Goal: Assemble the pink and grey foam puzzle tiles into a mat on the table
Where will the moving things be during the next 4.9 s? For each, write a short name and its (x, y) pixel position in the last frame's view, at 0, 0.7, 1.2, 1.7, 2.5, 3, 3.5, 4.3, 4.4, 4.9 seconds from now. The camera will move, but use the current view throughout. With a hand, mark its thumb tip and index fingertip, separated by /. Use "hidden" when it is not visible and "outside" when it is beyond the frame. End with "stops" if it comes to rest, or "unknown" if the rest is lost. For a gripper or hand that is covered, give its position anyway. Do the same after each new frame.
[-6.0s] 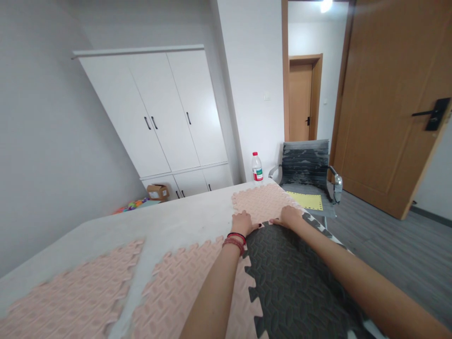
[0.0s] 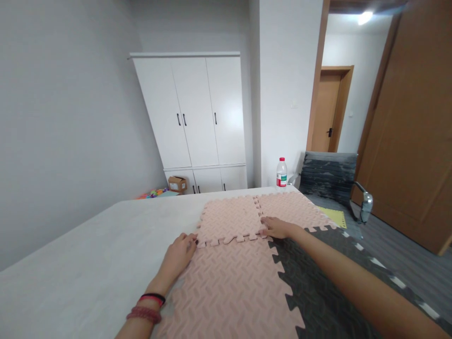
pink foam puzzle tile: (229, 218) (229, 220) (229, 219) (229, 218) (230, 217) (230, 216) (231, 216) (235, 216) (235, 216) (235, 211)
left hand: (194, 241)/(197, 239) (197, 242)/(198, 240) (201, 243)/(204, 235) (213, 241)/(213, 234) (231, 237)/(219, 234) (239, 237)/(220, 231) (236, 232)/(219, 232) (222, 221)/(211, 217) (223, 220)/(212, 217) (258, 206)/(255, 201)

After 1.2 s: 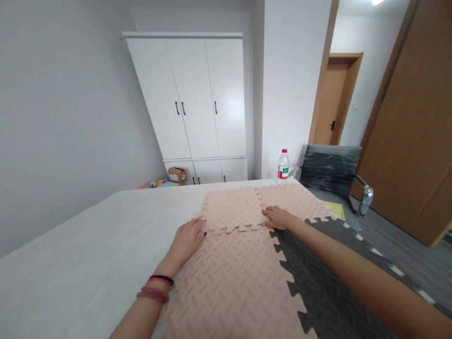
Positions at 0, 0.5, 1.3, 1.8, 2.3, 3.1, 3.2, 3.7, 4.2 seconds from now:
pink foam puzzle tile: (232, 209) (231, 208) (233, 207) (233, 206) (233, 206) (236, 206) (237, 207) (237, 202) (237, 201)
left hand: (203, 232)/(206, 224) (214, 230)/(214, 223) (233, 227)/(220, 224) (241, 227)/(221, 221) (238, 222)/(221, 222) (223, 211)/(212, 207) (224, 210)/(213, 207) (259, 198)/(257, 192) (261, 195)/(258, 191)

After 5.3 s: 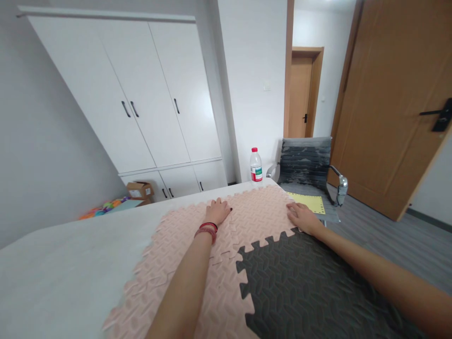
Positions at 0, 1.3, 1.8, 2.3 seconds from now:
left hand: (230, 211)/(226, 205) (234, 228)/(227, 209) (238, 242)/(229, 218) (229, 253)/(222, 222)

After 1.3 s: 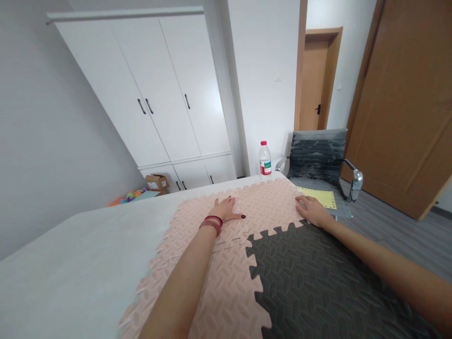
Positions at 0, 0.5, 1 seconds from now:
left hand: (244, 216)/(237, 199) (247, 228)/(239, 207) (239, 238)/(232, 211)

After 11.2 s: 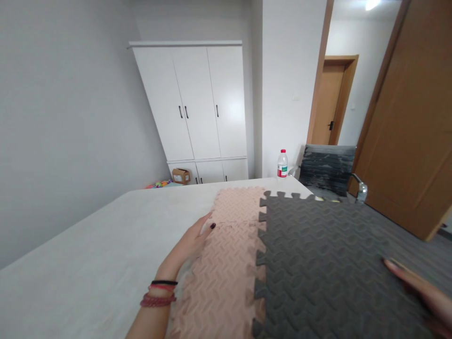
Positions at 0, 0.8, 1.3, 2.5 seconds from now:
pink foam puzzle tile: (239, 204) (239, 204) (234, 194) (258, 278)
dark grey foam puzzle tile: (332, 264) (254, 275) (252, 272) outside
left hand: (213, 226)/(212, 213) (226, 269)/(224, 232) unknown
right hand: (373, 256)/(361, 253) (270, 210)/(272, 210) (256, 201)/(259, 203) (316, 283)/(312, 298)

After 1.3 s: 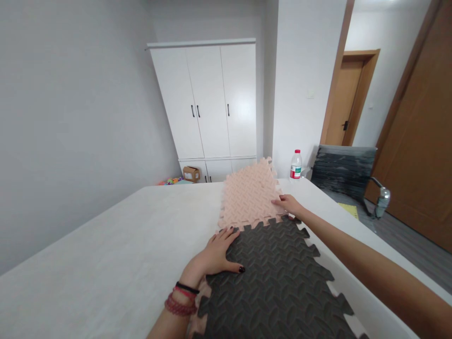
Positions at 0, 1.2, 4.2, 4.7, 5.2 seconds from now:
pink foam puzzle tile: (250, 194) (288, 291) hidden (365, 276) (379, 283)
dark grey foam puzzle tile: (268, 278) outside (235, 256) stops
right hand: (271, 202)/(274, 205) (356, 303)/(347, 317) outside outside outside

